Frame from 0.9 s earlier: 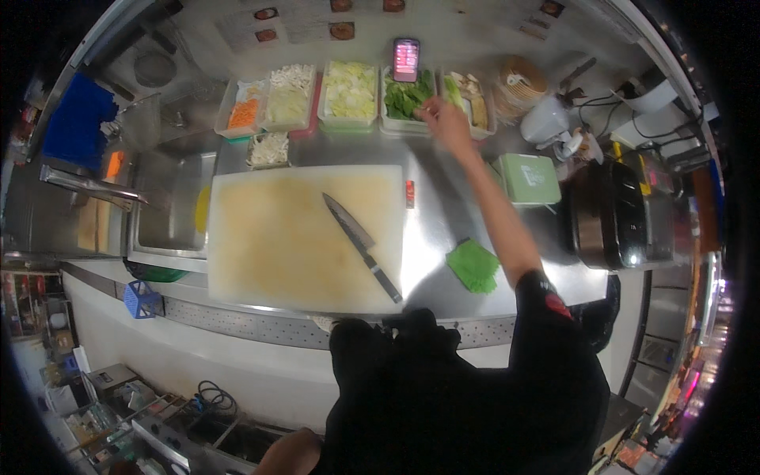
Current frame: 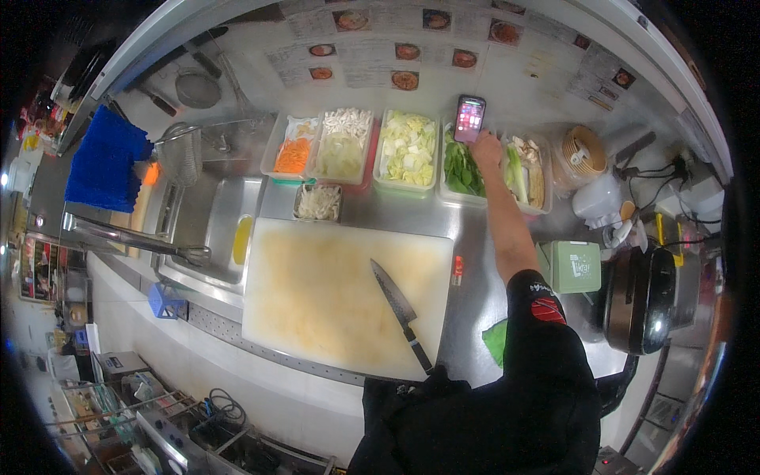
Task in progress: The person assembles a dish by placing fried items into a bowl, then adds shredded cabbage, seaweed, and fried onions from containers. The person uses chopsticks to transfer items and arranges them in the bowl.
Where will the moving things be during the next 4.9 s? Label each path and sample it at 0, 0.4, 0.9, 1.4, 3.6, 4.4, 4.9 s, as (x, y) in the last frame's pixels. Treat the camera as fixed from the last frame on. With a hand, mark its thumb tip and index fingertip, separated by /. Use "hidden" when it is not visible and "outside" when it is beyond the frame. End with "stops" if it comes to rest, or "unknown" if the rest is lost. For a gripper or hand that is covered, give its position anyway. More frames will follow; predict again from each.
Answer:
left hand: (369, 432)/(368, 431) (371, 436)/(370, 434) (368, 435)/(367, 434) (343, 412)/(341, 406) outside (402, 402)/(407, 394) (399, 396)/(395, 389)
right hand: (466, 141)/(483, 137) (455, 137)/(473, 134) (469, 140)/(486, 141) (426, 361)/(420, 357) (408, 385)/(406, 380) (408, 390)/(405, 388) (403, 386)/(400, 382)

